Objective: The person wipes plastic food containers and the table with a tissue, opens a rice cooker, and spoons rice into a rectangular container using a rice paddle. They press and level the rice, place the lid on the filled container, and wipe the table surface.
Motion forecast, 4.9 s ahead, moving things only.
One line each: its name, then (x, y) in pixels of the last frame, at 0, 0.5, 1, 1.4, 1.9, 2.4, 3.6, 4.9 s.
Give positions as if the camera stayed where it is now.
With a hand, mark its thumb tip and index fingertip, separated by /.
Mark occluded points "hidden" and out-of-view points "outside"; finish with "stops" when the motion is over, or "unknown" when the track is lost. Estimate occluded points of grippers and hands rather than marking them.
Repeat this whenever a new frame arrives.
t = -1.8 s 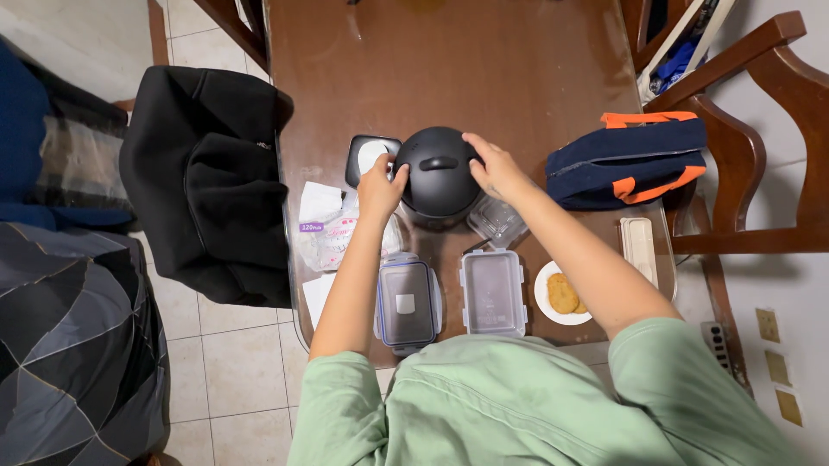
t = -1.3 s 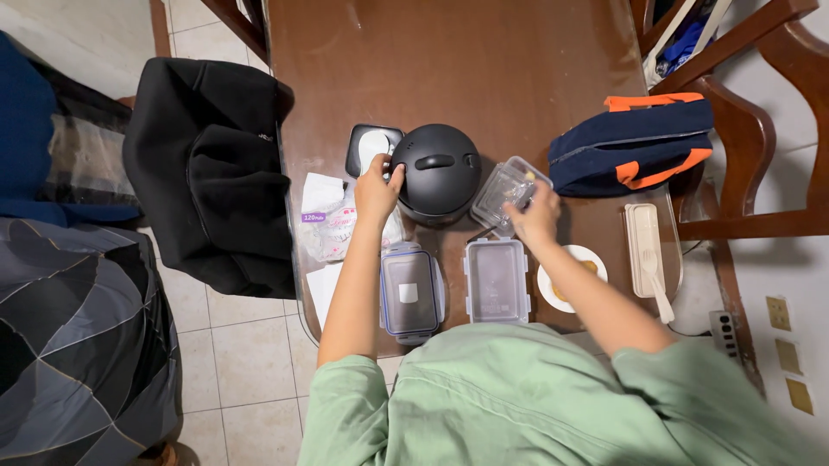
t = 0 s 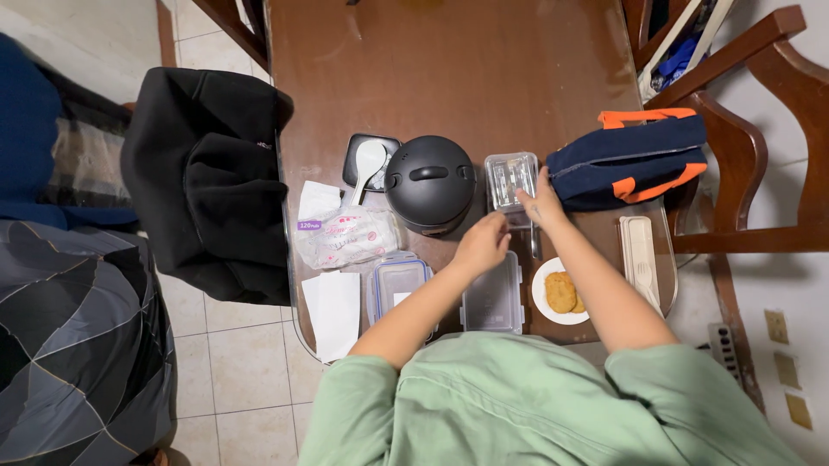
black rice cooker body: (431, 199) (429, 196) (440, 219) stops
black cooker lid with orange inner rim: (430, 180) (428, 174) (438, 203) (437, 210) (446, 172) (474, 121) stops
white rice paddle: (368, 166) (368, 166) (368, 166) (368, 166) (368, 166) (368, 166) (372, 164) (529, 207)
left hand: (507, 238)/(504, 229) (394, 177)/(382, 160) (398, 208)/(393, 188) (367, 215)/(364, 193) (379, 244)/(371, 217) (362, 247)/(360, 228) (363, 183)/(357, 181) (471, 322)/(448, 314)
right hand: (515, 187)/(544, 158) (463, 166)/(463, 143) (478, 196)/(473, 171) (466, 202)/(466, 179) (467, 156)/(470, 151) (489, 120)/(471, 118) (550, 140)/(525, 146) (534, 226)/(524, 234)

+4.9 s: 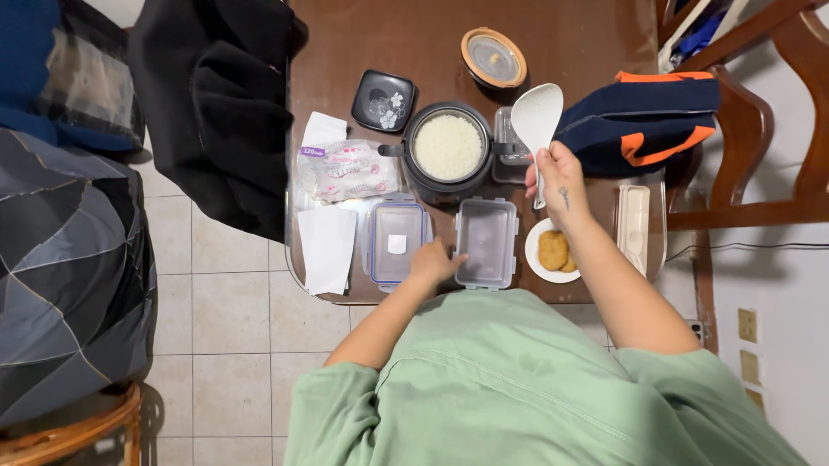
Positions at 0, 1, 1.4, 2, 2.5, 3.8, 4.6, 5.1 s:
white rice paddle: (538, 132) (492, 153) (472, 124) (469, 114) (472, 132) (470, 134) (403, 135) (407, 141)
rectangular translucent container with clip tabs: (486, 243) (452, 253) (389, 236) (382, 215) (381, 213) (338, 184) (417, 149) (414, 159)
left hand: (464, 258)/(442, 250) (403, 250)/(388, 226) (354, 247)/(337, 225) (345, 226)/(331, 209) (346, 221)/(332, 205) (306, 201)/(283, 182) (353, 140)/(372, 127) (349, 145)/(362, 124)
right hand: (540, 148)/(529, 158) (483, 205)/(489, 183) (493, 154)/(487, 143) (498, 132)/(486, 120) (491, 147)/(487, 138) (503, 146)/(494, 136) (463, 156)/(438, 135) (467, 152)/(439, 137)

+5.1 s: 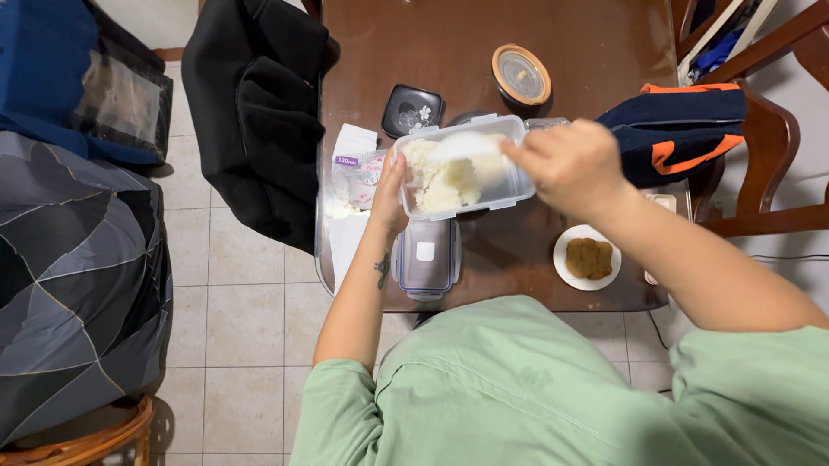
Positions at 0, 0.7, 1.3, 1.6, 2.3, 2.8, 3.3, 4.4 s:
white rice paddle: (469, 149) (467, 157) (447, 175) (452, 163) (458, 165) (511, 118) (490, 130) (488, 167)
rectangular translucent container with clip tabs: (462, 168) (462, 169) (469, 177) (460, 176) (451, 179) (409, 204) stops
left hand: (400, 156)/(408, 137) (400, 159)/(408, 137) (405, 166)/(414, 140) (396, 169)/(408, 144) (378, 168)/(403, 154) (351, 204)/(360, 184) stops
right hand: (528, 158)/(502, 145) (539, 170)/(508, 155) (497, 191)/(474, 172) (507, 181)/(483, 161) (508, 174)/(485, 165) (549, 133)/(540, 123) (520, 149)/(502, 131) (503, 170)/(491, 163)

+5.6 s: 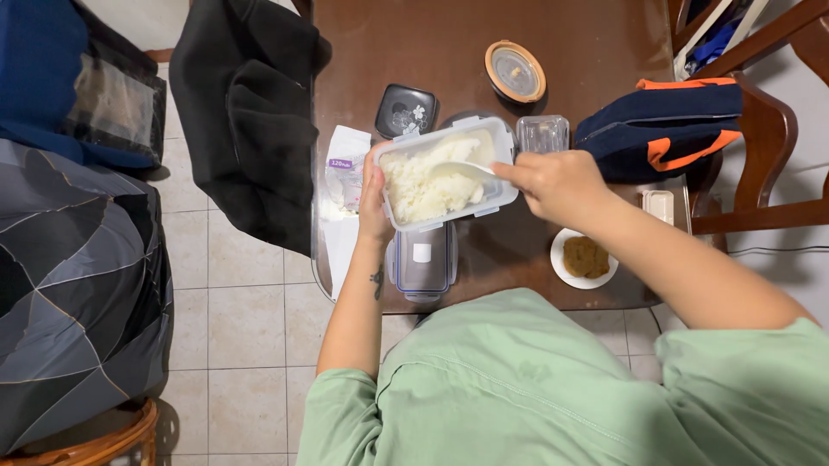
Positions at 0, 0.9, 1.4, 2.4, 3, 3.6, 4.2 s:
white rice paddle: (464, 170) (492, 129) (494, 145) (494, 182) (500, 160) (465, 146) (459, 162)
rectangular translucent container with clip tabs: (446, 175) (403, 207) (405, 201) (402, 205) (396, 186) (443, 173) (443, 183)
left hand: (373, 168)/(391, 147) (342, 209)/(352, 190) (349, 208)/(355, 189) (350, 212)/(353, 194) (339, 194)/(343, 175) (376, 170)/(388, 153) (373, 177)/(386, 155)
right hand: (529, 184)/(497, 169) (528, 157)/(510, 136) (525, 157)/(513, 149) (511, 188)/(497, 181) (527, 172)/(517, 164) (529, 169)/(497, 154) (523, 189)/(489, 171)

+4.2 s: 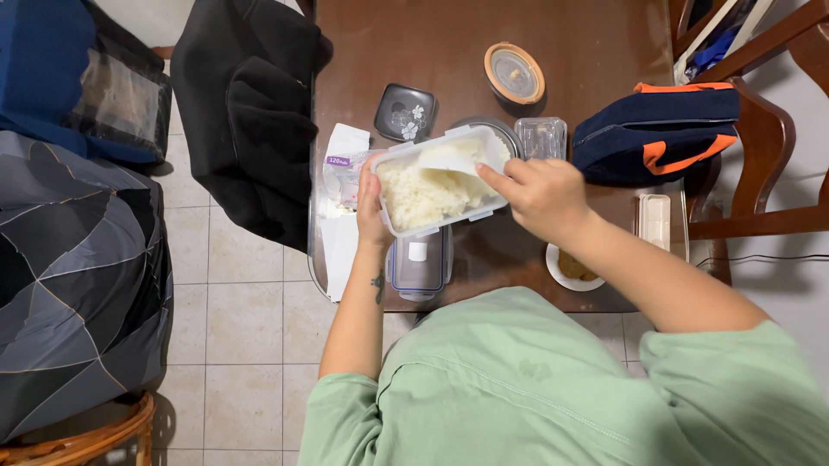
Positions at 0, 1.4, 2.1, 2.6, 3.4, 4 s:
white rice paddle: (455, 160) (445, 161) (447, 187) (504, 134) (500, 152) (487, 177)
rectangular translucent container with clip tabs: (440, 181) (442, 176) (451, 180) (404, 211) stops
left hand: (370, 175)/(383, 153) (369, 170)/(385, 151) (378, 170)/(395, 152) (343, 212)/(355, 193) stops
right hand: (519, 188)/(484, 170) (504, 178)/(472, 161) (517, 193)/(478, 183) (539, 168)/(520, 144) (514, 174)/(511, 156) (499, 187)/(488, 177)

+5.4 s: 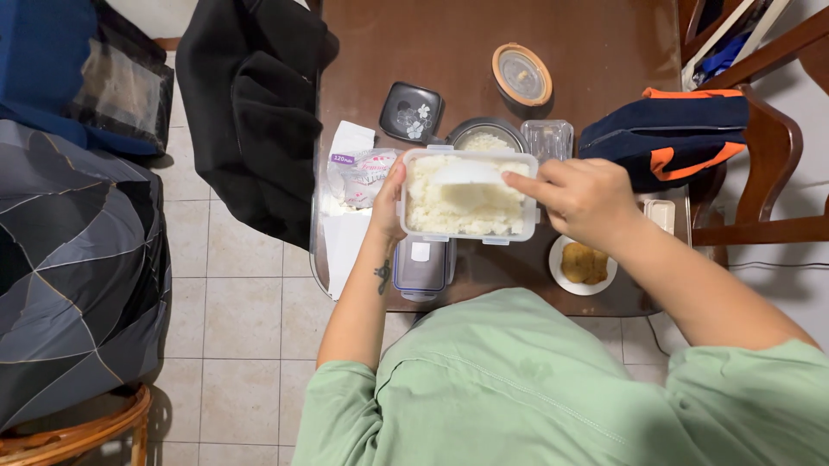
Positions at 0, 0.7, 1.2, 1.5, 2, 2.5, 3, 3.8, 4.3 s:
white rice paddle: (475, 175) (461, 191) (450, 200) (449, 186) (437, 199) (454, 175) (473, 165) (484, 139) (484, 154)
rectangular translucent container with clip tabs: (469, 195) (456, 182) (463, 195) (457, 193) (458, 182) (448, 183) (421, 178) (403, 198) (403, 196)
left hand: (401, 164)/(425, 151) (385, 164)/(403, 150) (394, 163)/(417, 151) (389, 166)/(408, 153) (388, 167)/(403, 150) (378, 178)/(393, 158) (361, 192)/(367, 170) (349, 206)/(355, 187) (349, 203)/(355, 185)
right hand: (540, 195)/(501, 178) (530, 211)/(493, 194) (498, 196)/(473, 188) (485, 192)/(467, 180) (486, 208)/(467, 194) (488, 185)/(477, 170) (513, 182)/(506, 161) (508, 159)/(503, 151) (505, 161)/(496, 155)

